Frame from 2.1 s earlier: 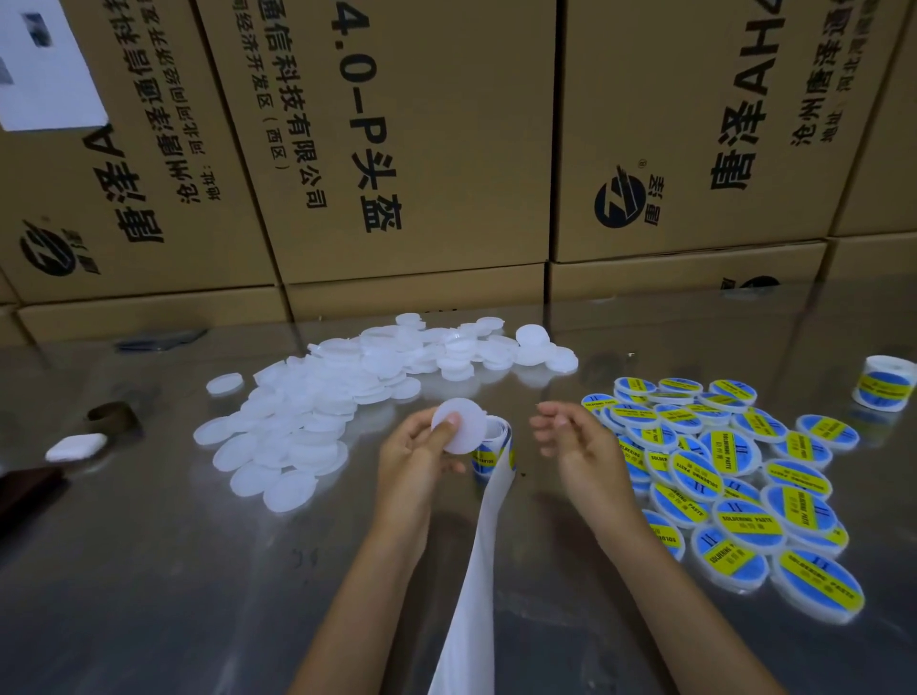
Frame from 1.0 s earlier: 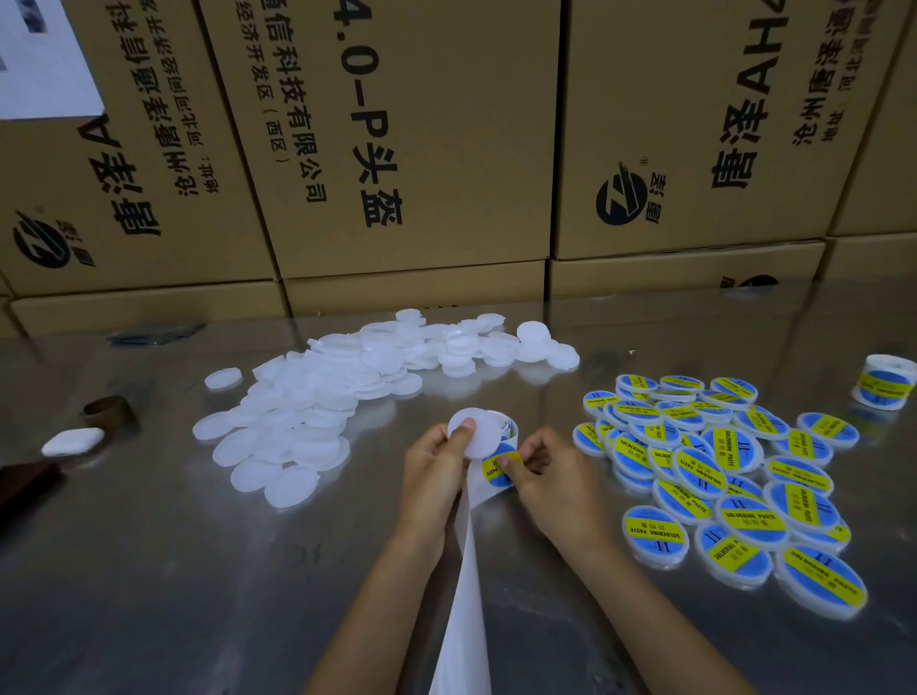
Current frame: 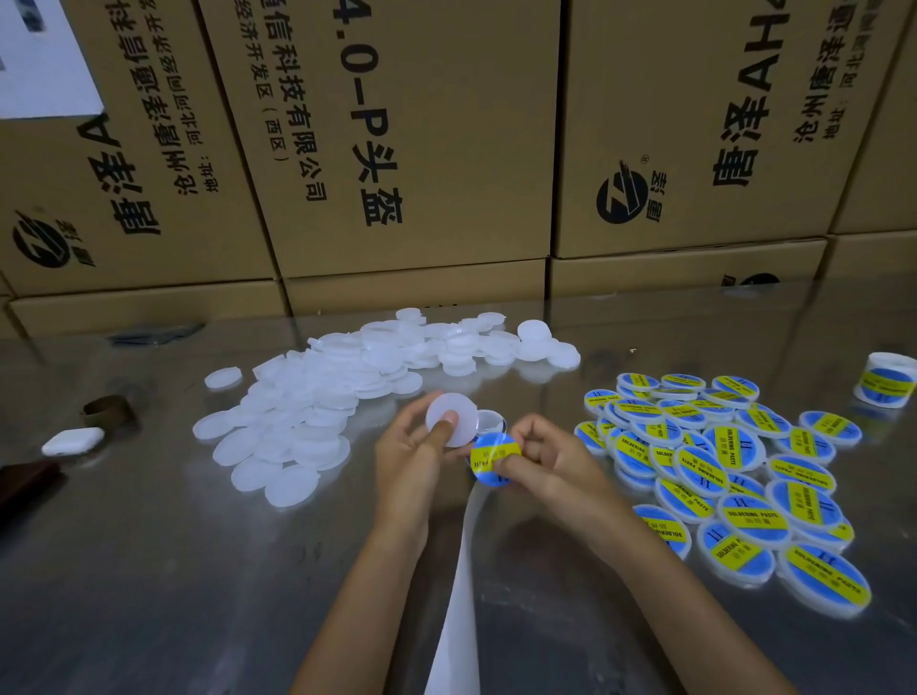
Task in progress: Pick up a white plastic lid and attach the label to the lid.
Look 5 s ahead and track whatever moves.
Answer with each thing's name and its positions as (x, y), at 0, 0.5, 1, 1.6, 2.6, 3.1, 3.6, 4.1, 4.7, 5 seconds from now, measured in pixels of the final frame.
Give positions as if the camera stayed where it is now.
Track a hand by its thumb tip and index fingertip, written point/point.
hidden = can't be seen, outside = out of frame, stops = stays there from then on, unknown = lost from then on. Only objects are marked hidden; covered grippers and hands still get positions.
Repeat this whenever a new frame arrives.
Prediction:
white plastic lid: (451, 420) (504, 421) (508, 423) (520, 418) (504, 419) (507, 425) (507, 433) (507, 444) (499, 445) (515, 427)
round blue and yellow label: (496, 459) (511, 421) (513, 424) (520, 418) hidden hidden hidden hidden hidden hidden
left hand: (450, 418)/(448, 399) (480, 414)/(502, 388) (494, 412)/(513, 387) (495, 414)/(517, 383) (494, 418)/(470, 417) (503, 427)/(491, 390) (504, 429)/(486, 417) (505, 422)/(496, 415) (493, 416)/(493, 423) (499, 418)/(488, 407)
right hand: (492, 462)/(512, 457) (512, 421)/(530, 423) (506, 422)/(533, 430) (499, 426)/(541, 449) (510, 426)/(530, 445) (520, 424)/(540, 454) (514, 420)/(517, 454) (519, 420)/(536, 476) (474, 452)/(484, 460) (524, 409)/(550, 467)

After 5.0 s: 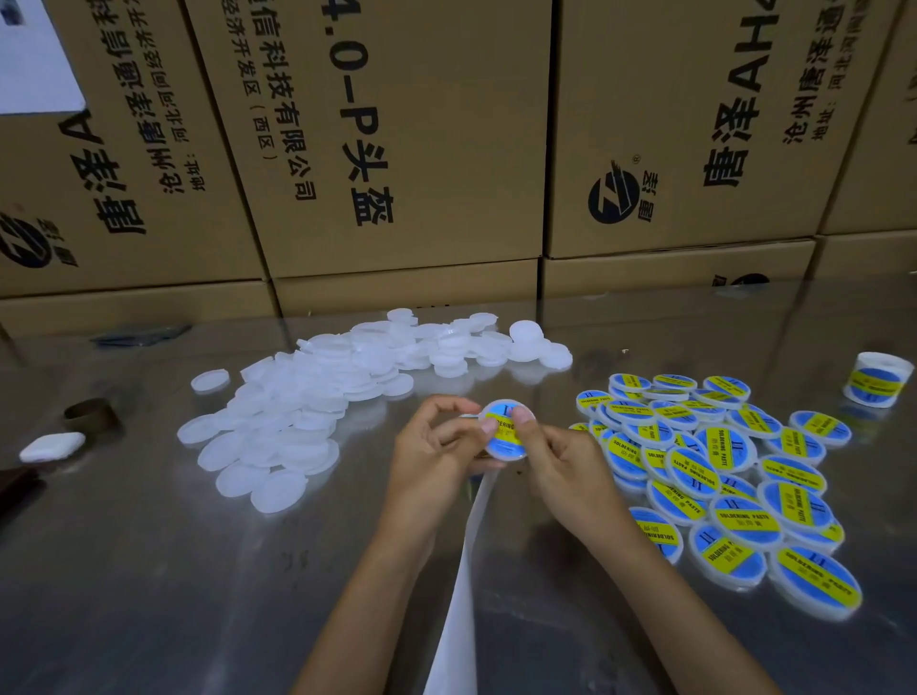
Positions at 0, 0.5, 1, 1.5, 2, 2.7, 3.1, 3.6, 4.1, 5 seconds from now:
white plastic lid: (506, 430) (502, 426) (523, 414) (640, 418) stops
white plastic lid: (397, 384) (397, 384) (397, 384) (397, 384) (400, 385) (421, 405) (417, 422) (454, 463) (452, 467) (445, 470)
round blue and yellow label: hidden hidden hidden hidden hidden hidden hidden (489, 460) (489, 460) (497, 495)
left hand: (490, 421)/(479, 410) (497, 431)/(483, 405) (447, 404)/(461, 402) (423, 436)/(439, 426) (399, 418)/(394, 391) (412, 410)/(409, 415) (392, 422)/(398, 412) (455, 441)/(464, 436) (457, 440)/(473, 440) (468, 456)/(470, 449)
right hand: (515, 412)/(542, 471) (509, 414)/(505, 454) (529, 414)/(525, 458) (599, 420)/(581, 420) (546, 436)/(531, 436) (529, 433)/(519, 435) (511, 441)/(505, 405) (497, 453)/(494, 426) (492, 456)/(499, 446) (490, 503)/(515, 494)

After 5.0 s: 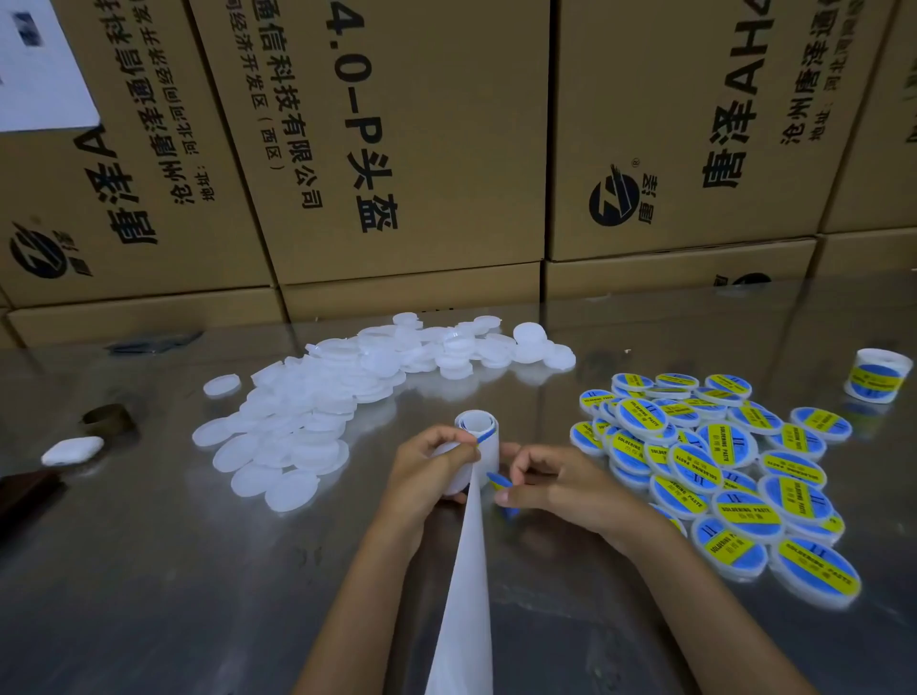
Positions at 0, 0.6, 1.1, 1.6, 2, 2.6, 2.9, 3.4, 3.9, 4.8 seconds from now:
white plastic lid: (453, 467) (475, 423) (505, 427) (507, 425) (511, 420) (521, 431) (510, 429) (501, 429) (521, 441) (511, 436)
round blue and yellow label: (503, 492) (522, 423) (510, 427) (510, 425) (511, 420) hidden hidden hidden hidden hidden
left hand: (475, 454)/(476, 447) (466, 428)/(482, 392) (486, 422)/(511, 389) (491, 422)/(515, 387) (495, 420)/(513, 382) (525, 449)/(515, 395) (512, 429)/(501, 395) (500, 412)/(492, 398) (524, 447)/(516, 405) (520, 451)/(510, 404)
right hand: (496, 499)/(521, 490) (517, 419)/(546, 417) (503, 425)/(536, 422) (501, 424)/(535, 423) (495, 424)/(541, 429) (536, 407)/(541, 415) (528, 400)/(524, 396) (501, 423)/(507, 414) (533, 411)/(519, 420) (532, 409)/(513, 425)

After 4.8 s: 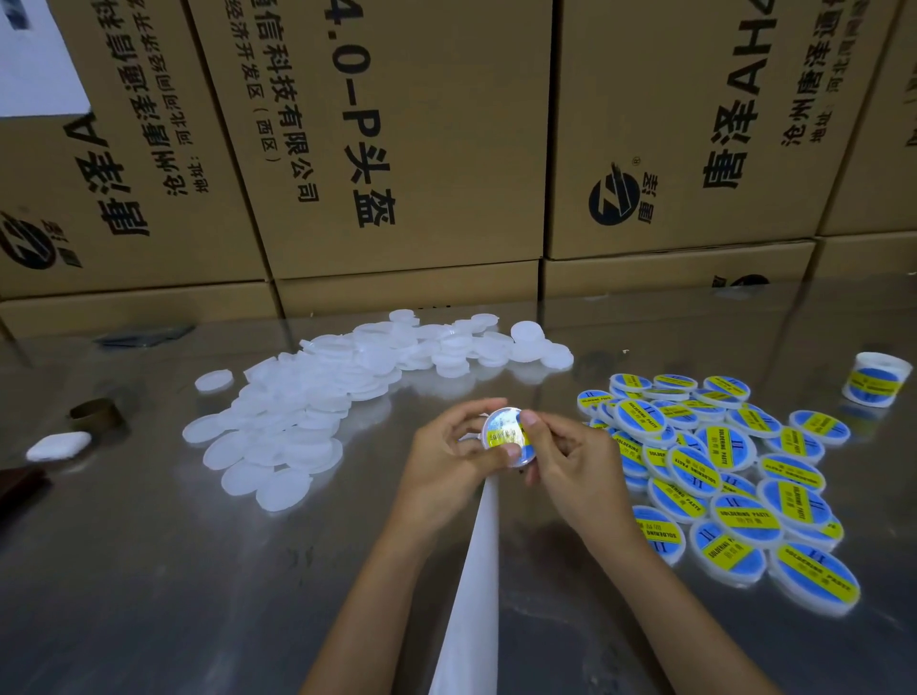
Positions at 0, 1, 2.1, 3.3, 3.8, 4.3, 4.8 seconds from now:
white plastic lid: (509, 437) (522, 438) (641, 405) (659, 408) stops
white plastic lid: hidden hidden hidden hidden (428, 368) (441, 363) (467, 415)
left hand: (517, 452)/(508, 405) (524, 445)/(516, 403) (437, 420)/(455, 405) (424, 397)/(434, 387) (447, 367)/(437, 365) (430, 363)/(444, 354) (464, 418)/(464, 401)
right hand: (530, 410)/(511, 426) (536, 400)/(530, 435) (618, 410)/(605, 412) (532, 442)/(526, 446) (536, 428)/(530, 435) (536, 428)/(531, 436) (504, 450)/(504, 414)

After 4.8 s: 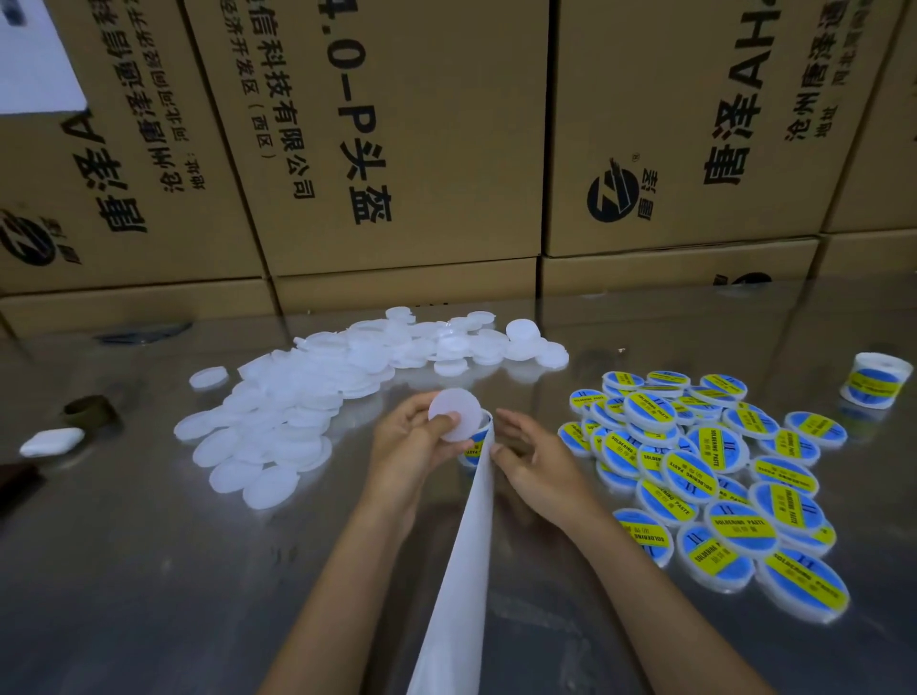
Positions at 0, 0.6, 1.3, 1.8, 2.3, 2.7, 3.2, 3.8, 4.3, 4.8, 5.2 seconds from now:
white plastic lid: (454, 414) (438, 419) (474, 438) (465, 433) (465, 431) (459, 425) (490, 415) (501, 417) (499, 413) (508, 418) (487, 428)
roll of labels with backing strip: (477, 438) (485, 441) (498, 447) (485, 443) (466, 456) (464, 448) stops
round blue and yellow label: hidden (498, 451) (513, 457) (489, 477) (484, 499) (514, 504) (509, 422) (512, 421) (501, 413) hidden hidden
left hand: (450, 417)/(451, 400) (440, 424)/(442, 409) (473, 442)/(482, 425) (468, 436)/(471, 420) (464, 433)/(468, 418) (458, 426)/(462, 411) (480, 422)/(489, 389) (491, 424)/(501, 388) (489, 418)/(496, 382) (505, 426)/(508, 393) (493, 425)/(481, 401)
right hand: (493, 450)/(493, 413) (482, 479)/(503, 439) (480, 476)/(526, 453) (502, 476)/(508, 466) (487, 501)/(505, 498) (525, 506)/(531, 495) (505, 421)/(532, 416) (505, 420)/(534, 414) (501, 415)/(541, 403) (523, 401)/(547, 445) (512, 403)/(515, 433)

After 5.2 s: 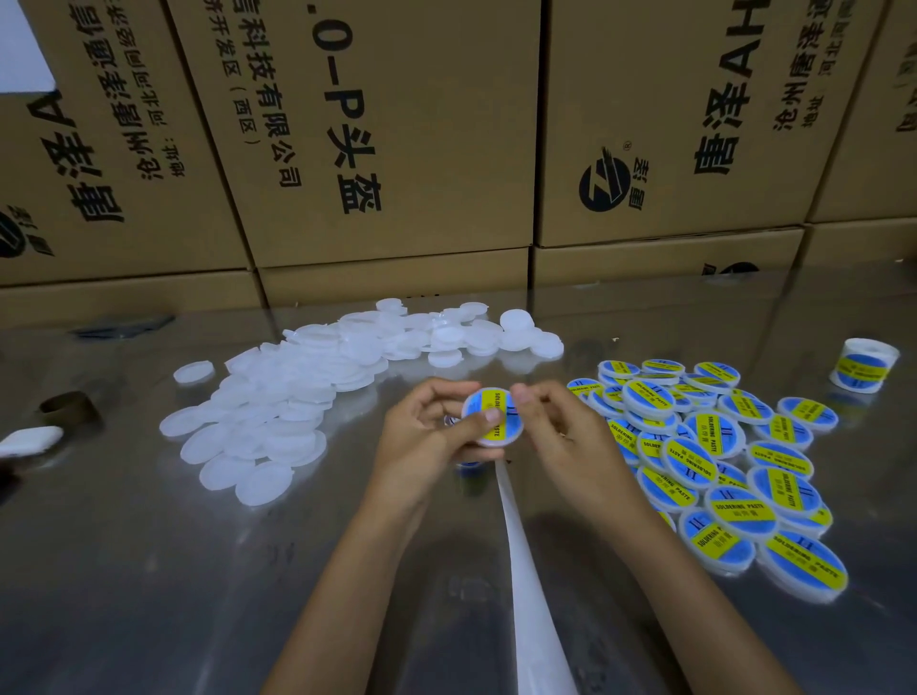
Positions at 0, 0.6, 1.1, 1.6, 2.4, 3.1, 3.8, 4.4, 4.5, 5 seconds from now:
white plastic lid: (491, 417) (515, 426) (503, 423) (507, 432) (497, 412) (661, 406) (724, 463) stops
white plastic lid: hidden (294, 441) (294, 441) (294, 441) (294, 441) (294, 441) (301, 439) (330, 421) (341, 425) (437, 400)
left hand: (495, 415)/(482, 391) (524, 442)/(519, 392) (488, 400)/(492, 396) (515, 448)/(513, 397) (479, 397)/(485, 380) (431, 409)/(447, 392) (312, 459)/(291, 436) (332, 415)/(321, 414) (333, 410)/(322, 412) (412, 393)/(414, 390)
right hand: (515, 391)/(517, 422) (531, 393)/(542, 439) (481, 434)/(497, 429) (521, 396)/(525, 453) (504, 411)/(526, 465) (624, 399)/(606, 402) (566, 407)/(547, 419) (558, 414)/(544, 423) (557, 414)/(542, 423) (529, 398)/(522, 420)

